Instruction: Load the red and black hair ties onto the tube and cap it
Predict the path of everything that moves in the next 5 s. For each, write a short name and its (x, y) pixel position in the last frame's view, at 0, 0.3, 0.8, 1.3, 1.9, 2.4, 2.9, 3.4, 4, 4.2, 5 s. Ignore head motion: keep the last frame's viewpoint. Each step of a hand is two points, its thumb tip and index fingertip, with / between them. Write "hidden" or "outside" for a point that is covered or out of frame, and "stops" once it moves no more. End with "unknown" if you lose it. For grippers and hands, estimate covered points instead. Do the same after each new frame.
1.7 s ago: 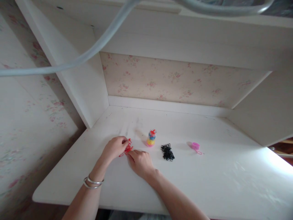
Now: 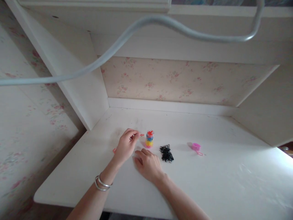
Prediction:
red hair tie: (142, 135) (151, 130) hidden hidden hidden hidden hidden hidden hidden hidden hidden
red hair tie: hidden hidden hidden hidden (133, 151) (133, 150) (147, 143) (152, 132) (150, 133) (150, 133) hidden
red hair tie: hidden hidden hidden hidden hidden hidden hidden hidden (130, 139) (130, 139) (143, 129)
left hand: (139, 133)/(140, 136) (148, 128)/(149, 131) (141, 129)/(143, 130) (125, 141)/(125, 144) (124, 143)/(125, 144) (124, 142)/(126, 143) (123, 143)/(126, 144) (124, 139)/(127, 140) (126, 139)/(128, 140) (127, 138)/(128, 140) (140, 129)/(143, 129)
right hand: (138, 159)/(136, 157) (135, 155)/(134, 155) (132, 155)/(132, 155) (132, 153)/(131, 154) (139, 153)/(139, 157) (138, 155)/(138, 159) (149, 145)/(147, 145) (156, 132)/(154, 134) (154, 136)/(149, 135) (154, 135)/(149, 134) (161, 151)/(156, 150)

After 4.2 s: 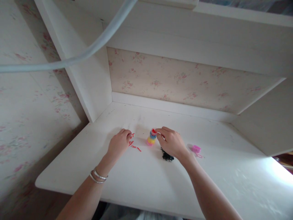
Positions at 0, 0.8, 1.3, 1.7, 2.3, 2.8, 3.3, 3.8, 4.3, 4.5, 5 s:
red hair tie: (133, 135) (149, 127) (159, 128) (158, 130) hidden hidden hidden hidden hidden hidden hidden
red hair tie: (139, 149) (139, 149) (139, 149) (139, 149) (139, 149) (139, 149) (139, 150) (139, 151) (139, 152) (143, 147) (155, 130)
left hand: (130, 134)/(131, 136) (146, 126)/(148, 126) (156, 128)/(157, 127) (156, 130)/(158, 131) (144, 130)/(155, 128) (144, 133)/(156, 130) (145, 133)/(157, 131) (145, 133)/(156, 131) (139, 130)/(147, 127) (129, 135)/(134, 134) (130, 141)/(132, 144)
right hand: (159, 134)/(154, 132) (165, 150)/(159, 148) (161, 153)/(155, 151) (161, 153)/(155, 151) (161, 154)/(154, 152) (159, 154)/(153, 152) (147, 156)/(143, 155) (142, 151)/(140, 151) (145, 153)/(143, 155) (149, 149)/(145, 150) (158, 130)/(155, 131)

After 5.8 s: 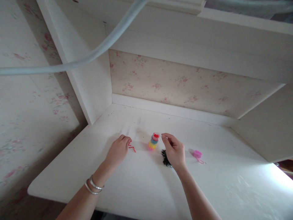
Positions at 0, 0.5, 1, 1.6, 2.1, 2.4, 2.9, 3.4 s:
red hair tie: hidden (131, 141) (141, 138) (158, 133) hidden hidden hidden hidden
red hair tie: hidden hidden hidden (190, 169) (184, 168) (185, 166) (161, 134) (159, 133)
left hand: (128, 141)/(131, 142) (131, 139)/(132, 140) (141, 138)/(139, 136) (157, 134)/(158, 133) (125, 146)/(126, 145) (120, 154)/(120, 153) (117, 155)/(119, 155) (119, 154)/(121, 151)
right hand: (163, 137)/(161, 137) (165, 151)/(162, 150) (160, 155)/(155, 154) (159, 155)/(154, 155) (187, 170)/(182, 169) (187, 165)/(182, 167) (162, 134)/(159, 136) (160, 133)/(157, 135)

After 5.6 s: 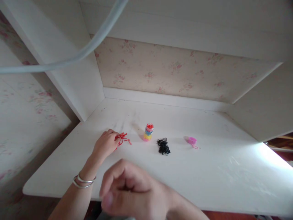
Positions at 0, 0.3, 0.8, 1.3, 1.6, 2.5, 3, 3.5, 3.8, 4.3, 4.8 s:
red hair tie: (130, 142) (129, 143) (130, 142) (152, 124) (150, 124) hidden hidden hidden hidden hidden hidden
red hair tie: hidden hidden hidden hidden (121, 131) (143, 125) (152, 125) hidden hidden hidden hidden
left hand: (120, 137)/(121, 137) (119, 137)/(120, 140) (119, 135)/(122, 136) (120, 132)/(122, 135) (120, 132)/(122, 132) (141, 126)/(142, 126) (150, 124)/(152, 124) (124, 123)/(125, 123) (120, 132)/(121, 134) (119, 137)/(121, 138) (121, 136)/(121, 140)
right hand: (109, 196)/(105, 183) (130, 150)/(130, 146) (133, 145)/(132, 149) (153, 125)/(152, 127) (153, 124)/(151, 126) (160, 135)/(156, 136) (161, 137)/(158, 138) (145, 149)/(142, 152) (130, 145)/(128, 142) (129, 142)/(129, 143) (135, 144)/(132, 144)

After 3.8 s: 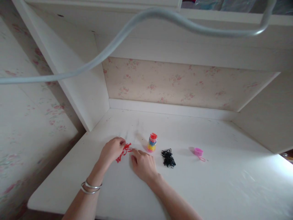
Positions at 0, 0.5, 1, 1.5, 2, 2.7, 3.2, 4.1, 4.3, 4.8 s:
red hair tie: (130, 151) (130, 154) (135, 154) (156, 134) (154, 135) hidden hidden hidden hidden hidden
red hair tie: hidden hidden hidden hidden hidden (128, 140) (139, 139) (155, 133) hidden hidden
left hand: (125, 142)/(125, 144) (123, 148)/(125, 149) (125, 147)/(125, 151) (123, 144)/(125, 147) (124, 141)/(125, 144) (128, 140)/(129, 137) (139, 139)/(140, 139) (152, 131)/(153, 133) (141, 129)/(142, 130) (121, 146)/(123, 147)
right hand: (134, 156)/(132, 153) (133, 153)/(133, 154) (139, 155)/(136, 156) (158, 137)/(156, 137) (157, 137)/(155, 137) (141, 159)/(138, 159) (132, 156)/(131, 154) (133, 156)/(131, 155) (132, 156)/(132, 158) (131, 156)/(131, 158)

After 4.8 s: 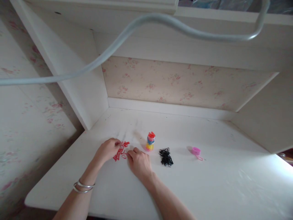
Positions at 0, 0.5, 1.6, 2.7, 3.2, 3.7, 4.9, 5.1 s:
red hair tie: (127, 153) (144, 148) hidden (149, 152) (152, 153) hidden (153, 135) (151, 133)
red hair tie: hidden hidden (122, 138) (132, 142) (149, 132) (154, 132) hidden hidden
left hand: (120, 144)/(122, 145) (120, 146)/(123, 147) (120, 141)/(123, 138) (130, 142)/(131, 141) (148, 133)/(149, 133) (152, 131)/(153, 131) (137, 140)/(139, 140) (136, 140)/(138, 140)
right hand: (129, 154)/(129, 157) (148, 150)/(145, 151) (160, 146)/(157, 145) (153, 152)/(154, 156) (155, 154)/(154, 159) (154, 155)/(154, 159) (158, 136)/(155, 138) (156, 136)/(153, 137)

